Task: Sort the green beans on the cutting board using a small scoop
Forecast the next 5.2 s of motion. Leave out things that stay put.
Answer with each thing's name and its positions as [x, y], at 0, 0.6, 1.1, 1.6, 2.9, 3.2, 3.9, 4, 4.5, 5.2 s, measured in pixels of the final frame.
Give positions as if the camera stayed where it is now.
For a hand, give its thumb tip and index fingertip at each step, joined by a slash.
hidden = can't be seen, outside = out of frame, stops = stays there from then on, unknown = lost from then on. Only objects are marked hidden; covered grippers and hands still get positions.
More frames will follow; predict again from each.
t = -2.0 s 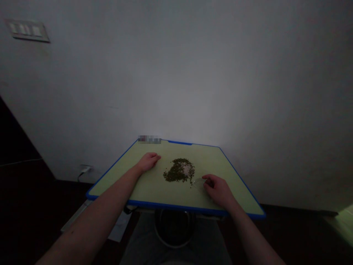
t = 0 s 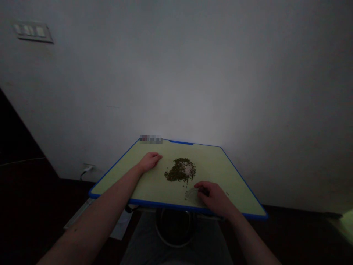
small clear plastic scoop: [191, 194] [188, 200] [193, 188] [188, 197] [190, 188] [191, 181] [184, 196] [184, 197] [198, 182] [205, 182]
right hand: [201, 193]/[195, 188] [199, 199]/[191, 193] [202, 188]/[196, 182] [199, 194]/[192, 189] [198, 188]/[193, 183] [198, 181]/[193, 175] [194, 194]/[187, 189] [194, 195]/[187, 190] [206, 183]/[201, 178] [211, 181]/[208, 176]

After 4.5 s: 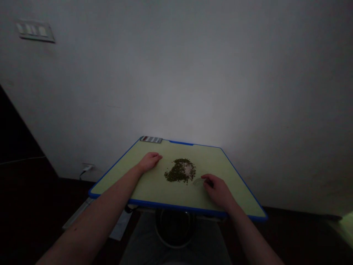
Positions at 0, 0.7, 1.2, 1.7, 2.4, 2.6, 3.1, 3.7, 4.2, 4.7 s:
small clear plastic scoop: [199, 183] [206, 183] [201, 180] [205, 176] [200, 182] [200, 181] [201, 183] [199, 181] [207, 180] [202, 178]
right hand: [206, 184]/[201, 178] [212, 182]/[209, 177] [207, 181]/[205, 175] [211, 177]/[209, 171] [205, 180]/[202, 175] [207, 181]/[204, 176] [207, 182]/[203, 177] [205, 181]/[202, 176] [212, 180]/[210, 175] [208, 178]/[206, 173]

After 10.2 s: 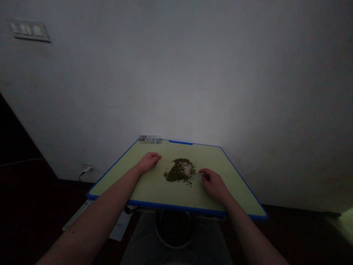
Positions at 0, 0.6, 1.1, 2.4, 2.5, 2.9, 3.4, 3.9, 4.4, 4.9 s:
small clear plastic scoop: [197, 177] [198, 176] [196, 179] [198, 177] [199, 177] [207, 176] [205, 176] [200, 173] [205, 172] [205, 172]
right hand: [204, 178]/[199, 172] [205, 176]/[200, 171] [205, 179]/[200, 174] [205, 178]/[202, 173] [205, 177]/[202, 172] [212, 176]/[210, 172] [210, 175]/[208, 171] [205, 172]/[203, 167] [209, 172]/[207, 167] [210, 172]/[208, 168]

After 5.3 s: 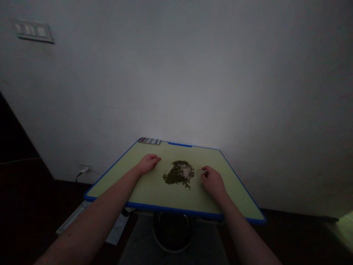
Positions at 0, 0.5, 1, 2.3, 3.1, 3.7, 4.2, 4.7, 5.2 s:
small clear plastic scoop: [199, 174] [201, 173] [206, 174] [194, 186] [190, 196] [188, 201] [187, 194] [186, 200] [182, 201]
right hand: [204, 174]/[202, 169] [205, 173]/[204, 168] [210, 174]/[208, 170] [201, 185]/[196, 180] [200, 196]/[194, 190] [198, 200]/[192, 194] [197, 192]/[191, 186] [196, 197]/[189, 192] [192, 199]/[184, 193]

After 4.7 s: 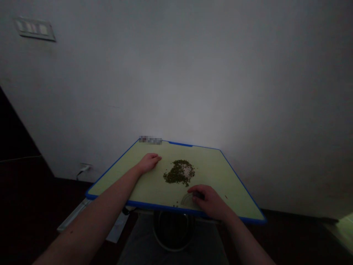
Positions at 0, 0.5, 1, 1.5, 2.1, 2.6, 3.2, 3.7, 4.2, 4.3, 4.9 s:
small clear plastic scoop: [186, 199] [182, 201] [178, 199] [181, 194] [191, 199] [196, 182] [195, 183] [196, 182] [208, 182] [207, 182] [205, 182]
right hand: [196, 197]/[189, 191] [192, 198]/[185, 193] [188, 197]/[181, 191] [190, 192]/[184, 187] [201, 197]/[194, 191] [203, 181]/[198, 176] [202, 183]/[198, 177] [202, 183]/[198, 176] [214, 183]/[211, 178] stops

